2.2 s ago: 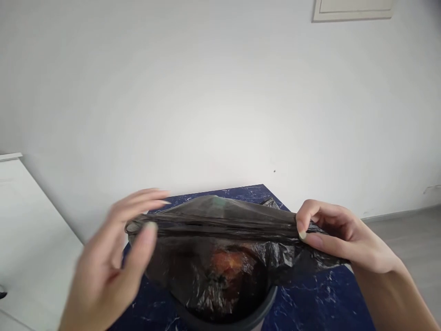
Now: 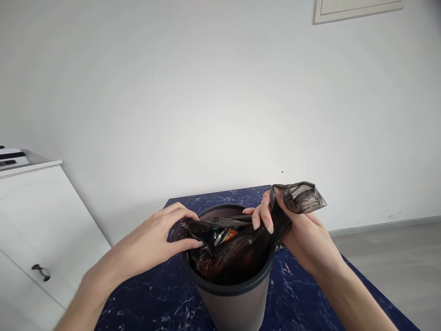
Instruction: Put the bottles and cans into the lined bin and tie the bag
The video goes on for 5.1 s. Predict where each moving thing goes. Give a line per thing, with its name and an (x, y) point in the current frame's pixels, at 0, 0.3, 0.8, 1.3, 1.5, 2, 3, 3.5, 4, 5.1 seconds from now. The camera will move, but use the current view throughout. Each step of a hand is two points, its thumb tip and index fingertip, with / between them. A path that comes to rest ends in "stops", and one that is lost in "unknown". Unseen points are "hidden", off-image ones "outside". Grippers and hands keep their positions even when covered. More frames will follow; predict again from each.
black plastic trash bag: (238, 246) (236, 247) (236, 246) (232, 244) (230, 243) (225, 243) (230, 242) (227, 240) (222, 241) (285, 273)
left hand: (200, 239)/(199, 219) (200, 245)/(200, 229) (198, 230)/(192, 241) (194, 207)/(191, 220) (193, 199)/(192, 215) (194, 208)/(175, 228) (230, 194)/(217, 197) (207, 193)/(190, 204) (190, 206)/(174, 221) (265, 234)/(286, 242)
right hand: (287, 186)/(271, 217) (286, 187)/(269, 211) (277, 190)/(266, 213) (276, 189)/(271, 217) (275, 190)/(278, 219) (270, 192)/(267, 220) (252, 207)/(255, 227) (272, 192)/(259, 217) (277, 187)/(272, 213) (229, 251)/(258, 265)

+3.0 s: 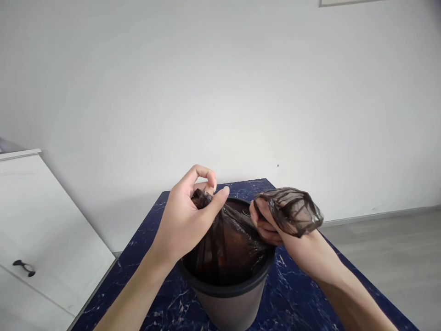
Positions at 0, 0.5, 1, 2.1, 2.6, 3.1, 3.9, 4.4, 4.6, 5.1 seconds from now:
black plastic trash bag: (229, 242) (225, 240) (220, 241) (294, 279) (247, 235) (243, 235) (228, 246) (223, 258) (214, 270) (197, 289)
left hand: (229, 188)/(214, 192) (202, 187)/(182, 199) (183, 201)/(165, 219) (268, 234)/(294, 244) (256, 270)/(251, 226) (226, 228)/(245, 223) (193, 202)/(206, 209) (216, 228)/(226, 262) (205, 237)/(219, 270) (181, 251)/(209, 272)
right hand: (254, 203)/(256, 224) (276, 186)/(260, 214) (283, 181)/(277, 210) (229, 254)/(261, 268) (230, 246)/(229, 242) (244, 218)/(236, 211) (301, 179)/(278, 222) (314, 202)/(274, 215) (303, 238)/(256, 221) (211, 226)/(206, 247)

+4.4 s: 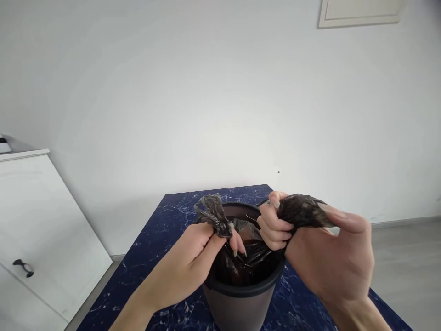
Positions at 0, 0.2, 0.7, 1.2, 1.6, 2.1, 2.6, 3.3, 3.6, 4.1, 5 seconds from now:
black plastic trash bag: (243, 251) (235, 261) (219, 278) (224, 274) (231, 284) (235, 307) (233, 308) (220, 308) (240, 286) (240, 287) (254, 277)
left hand: (234, 225)/(243, 257) (225, 233)/(236, 264) (204, 245)/(227, 265) (201, 245)/(226, 254) (202, 261)/(227, 271) (216, 293)/(239, 245) (210, 289)/(238, 257) (168, 235)/(188, 270) (206, 255)/(214, 281) (207, 266)/(220, 291) (267, 250)/(243, 224)
right hand: (323, 203)/(287, 214) (316, 231)/(272, 218) (235, 222)/(227, 241) (223, 224)/(229, 243) (215, 229)/(226, 252) (210, 229)/(236, 242) (222, 263)/(243, 267) (243, 202)/(243, 230) (235, 219)/(237, 236) (245, 232)/(238, 249) (249, 208)/(237, 212)

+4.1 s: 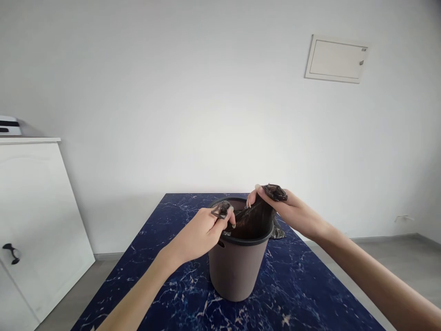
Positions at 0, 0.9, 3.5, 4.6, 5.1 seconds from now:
black plastic trash bag: (249, 221) (257, 216) (251, 205) (250, 221) (246, 222)
left hand: (232, 212)/(236, 229) (265, 200)/(251, 194) (259, 225)/(236, 178) (242, 212)/(246, 217) (242, 212)/(241, 216)
right hand: (256, 188)/(248, 205) (259, 178)/(247, 188) (245, 179)/(238, 209) (250, 211)/(255, 222) (247, 209)/(245, 202)

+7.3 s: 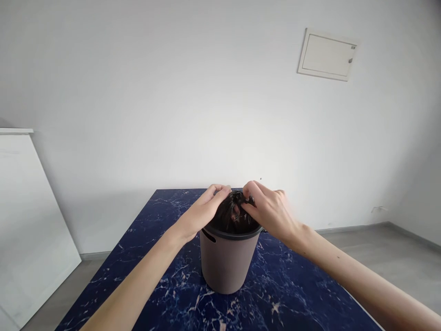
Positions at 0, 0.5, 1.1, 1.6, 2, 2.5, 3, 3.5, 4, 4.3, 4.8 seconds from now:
black plastic trash bag: (233, 215) (233, 215) (233, 213) (228, 216) (227, 214) (227, 214) (226, 217) (228, 217) (226, 217) (222, 216) (218, 217)
left hand: (232, 186)/(234, 195) (232, 186)/(230, 192) (239, 186)/(245, 193) (232, 184)/(228, 194) (217, 190)/(212, 201) (220, 188)/(217, 189) (227, 193)/(226, 193) (225, 192)/(224, 194) (218, 193)/(218, 195) (210, 189)/(210, 191) (179, 190)/(183, 196)
right hand: (249, 200)/(247, 200) (252, 201)/(235, 190) (252, 200)/(239, 186) (248, 206)/(227, 186) (257, 211)/(249, 214) (242, 218)/(247, 201) (243, 217)/(238, 204) (248, 221)/(243, 208) (246, 219)/(240, 210) (243, 218)/(237, 210) (228, 218)/(224, 217)

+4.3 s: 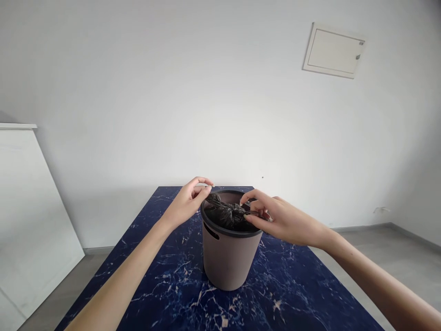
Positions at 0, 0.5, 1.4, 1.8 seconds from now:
black plastic trash bag: (226, 213) (222, 213) (232, 220) (251, 195)
left hand: (214, 185)/(213, 188) (182, 186)/(186, 192) (197, 238)/(205, 244) (198, 242)/(206, 245)
right hand: (248, 215)/(241, 207) (232, 215)/(227, 214) (256, 202)/(251, 204) (286, 146)/(288, 153)

